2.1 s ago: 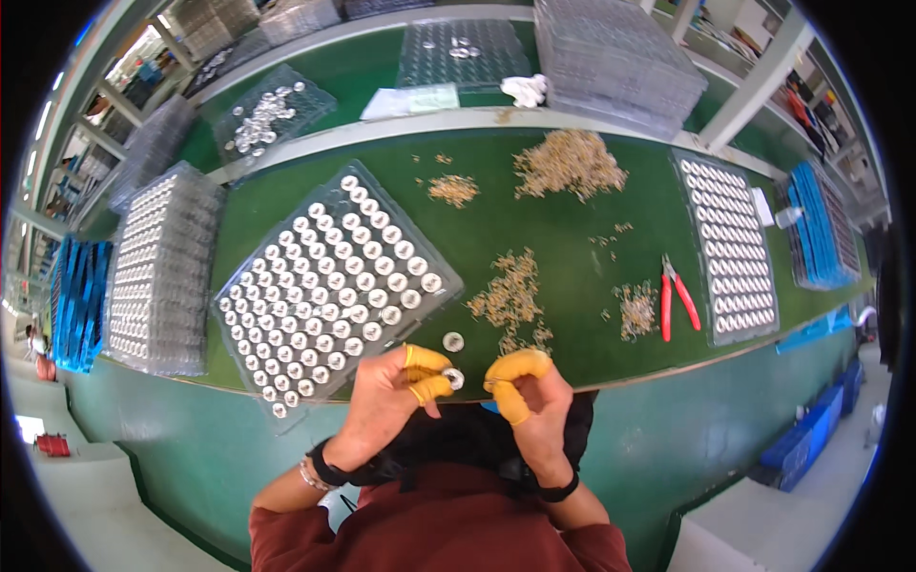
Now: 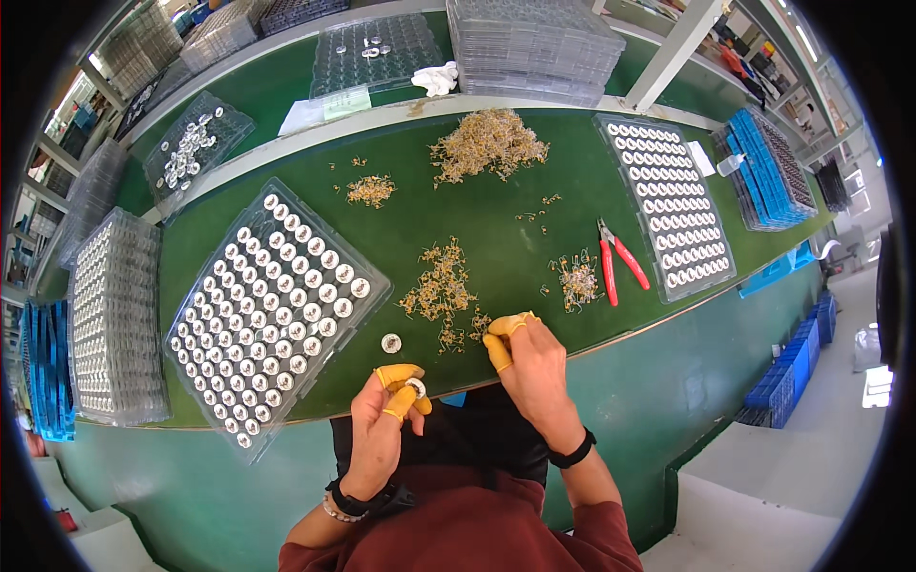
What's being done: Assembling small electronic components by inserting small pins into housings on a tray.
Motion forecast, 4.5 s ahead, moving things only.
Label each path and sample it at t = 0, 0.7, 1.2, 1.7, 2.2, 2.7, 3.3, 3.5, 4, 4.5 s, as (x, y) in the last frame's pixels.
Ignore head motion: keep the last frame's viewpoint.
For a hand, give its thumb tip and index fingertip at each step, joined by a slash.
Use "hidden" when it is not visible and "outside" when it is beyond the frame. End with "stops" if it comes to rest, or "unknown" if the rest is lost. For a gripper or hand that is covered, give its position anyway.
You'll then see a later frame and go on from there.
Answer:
round white housing: (415, 388) (431, 397) (452, 409) (448, 411) (445, 408) (259, 259) (260, 222) stops
round white housing: (276, 240) (276, 240) (276, 240) (276, 240) (276, 240) (276, 240) (276, 240) (276, 240) (331, 313) (398, 389)
left hand: (406, 389)/(417, 374) (424, 398)/(432, 381) (449, 414)/(450, 400) (447, 416)/(447, 403) (443, 413)/(442, 402) (255, 273)/(257, 255) (256, 226)/(253, 220) (266, 239)/(265, 231) (252, 260)/(250, 251) (394, 391)/(391, 377)
right hand: (494, 341)/(500, 325) (501, 341)/(504, 331) (471, 400)/(474, 391) (463, 406)/(468, 398) (455, 411)/(461, 402) (502, 355)/(507, 343) (514, 355)/(517, 346) (508, 347)/(516, 333) (494, 346)/(502, 338) (527, 341)/(530, 328)

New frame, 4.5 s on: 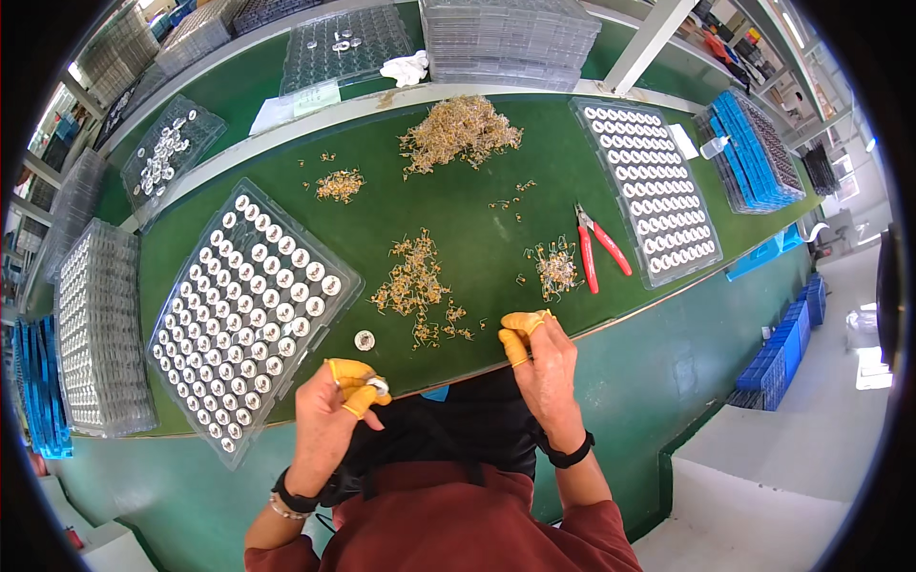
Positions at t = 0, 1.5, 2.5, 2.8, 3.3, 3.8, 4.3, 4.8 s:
round white housing: (378, 386) (443, 404) (422, 396) (406, 382) (418, 387) (421, 391) (431, 393) (434, 394)
left hand: (374, 389)/(370, 375) (438, 408)/(440, 396) (416, 402)/(417, 382) (399, 386)/(408, 369) (408, 388)/(418, 370) (416, 394)/(423, 375) (428, 398)/(428, 383) (430, 400)/(429, 384)
right hand: (508, 333)/(511, 320) (454, 396)/(461, 385) (444, 400)/(454, 381) (473, 337)/(482, 329) (506, 331)/(509, 317) (484, 330)/(489, 320) (502, 347)/(506, 332) (503, 323)/(510, 307)

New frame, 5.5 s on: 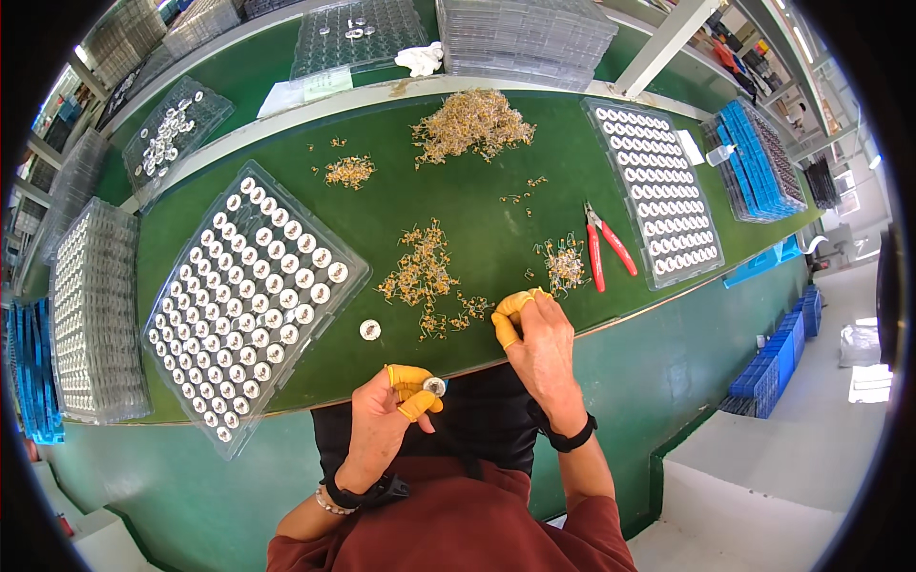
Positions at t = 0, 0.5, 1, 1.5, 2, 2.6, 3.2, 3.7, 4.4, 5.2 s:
round white housing: (435, 386) (439, 387) (437, 388) (442, 389) (446, 397) (447, 404) (389, 370) (245, 214) stops
round white housing: (263, 236) (263, 236) (263, 236) (263, 236) (263, 236) (263, 236) (263, 236) (263, 236) (252, 235) (394, 379)
left hand: (429, 392)/(430, 378) (434, 394)/(433, 378) (431, 391)/(431, 379) (436, 393)/(436, 382) (442, 403)/(443, 389) (443, 407)/(445, 394) (382, 367)/(382, 356) (237, 211)/(233, 207) (245, 233)/(237, 228) (387, 379)/(388, 363)
right hand: (500, 317)/(507, 309) (508, 319)/(512, 309) (533, 299)/(539, 293) (501, 339)/(518, 335) (467, 393)/(468, 382) (460, 398)/(465, 389) (475, 378)/(482, 364) (490, 350)/(492, 343) (496, 320)/(502, 307) (489, 306)/(492, 297)

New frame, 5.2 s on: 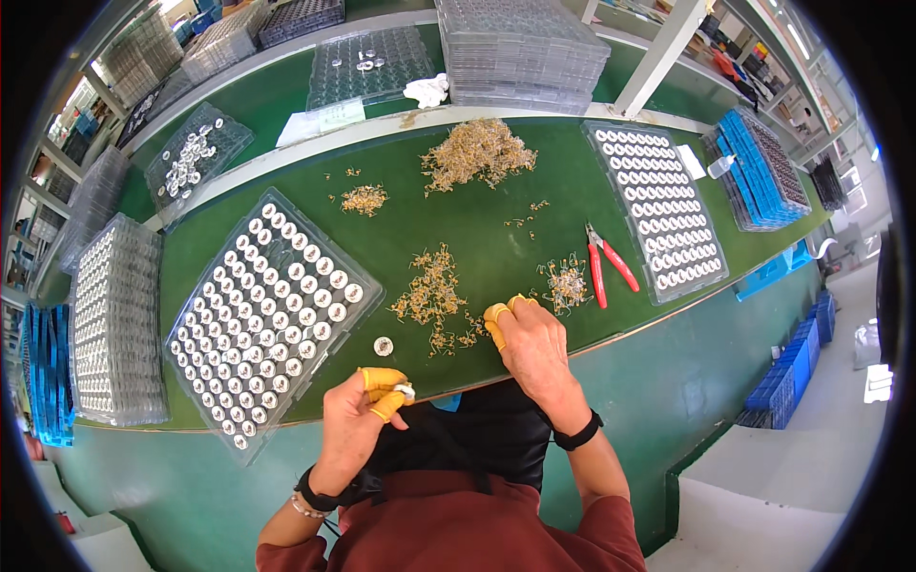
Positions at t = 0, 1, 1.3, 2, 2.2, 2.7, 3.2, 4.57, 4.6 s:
round white housing: (405, 392) (443, 399) (456, 397) (457, 403) (457, 405) (456, 403) (424, 379) (449, 408) (449, 408)
left hand: (400, 393)/(400, 378) (439, 404)/(440, 392) (452, 404)/(454, 390) (454, 410)/(454, 397) (454, 412)/(454, 399) (452, 414)/(452, 396) (414, 383)/(424, 366) (448, 415)/(449, 401) (448, 415)/(449, 402)
right hand: (497, 325)/(500, 317) (506, 339)/(509, 332) (509, 344)/(512, 338) (471, 397)/(475, 388) (470, 400)/(474, 391) (459, 407)/(473, 395) (488, 355)/(493, 341) (463, 404)/(468, 397) (464, 404)/(469, 397)

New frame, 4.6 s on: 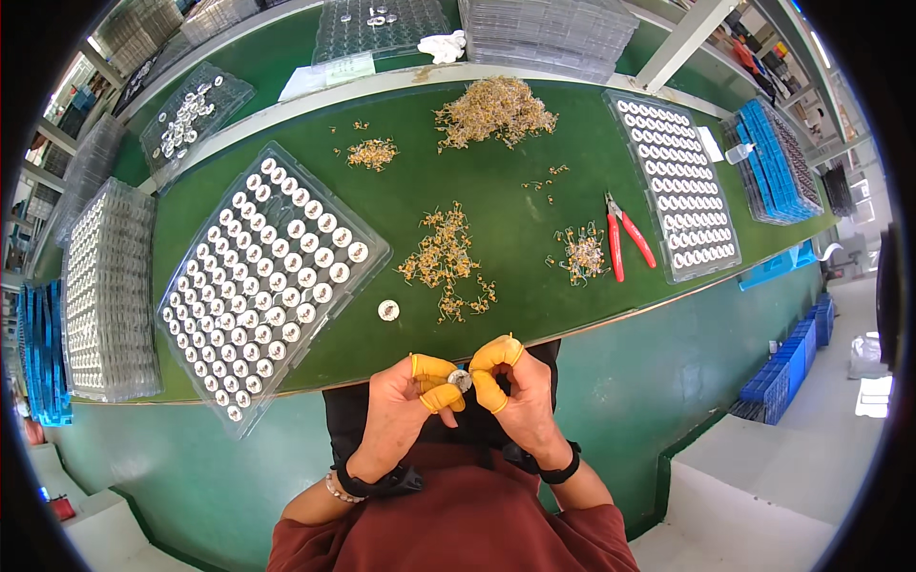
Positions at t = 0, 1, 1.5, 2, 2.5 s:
round white housing: (459, 380) (341, 298) (277, 205) stops
round white housing: (296, 229) (296, 229) (296, 229) (318, 272) (344, 320)
left hand: (456, 387)/(457, 372) (331, 315)/(341, 292) (269, 202)/(261, 198) (284, 230)/(277, 220) (338, 319)/(333, 303)
right hand: (472, 375)/(478, 368) (497, 345)/(505, 328) (507, 330)/(510, 318) (507, 322)/(512, 310) (507, 307)/(510, 298)

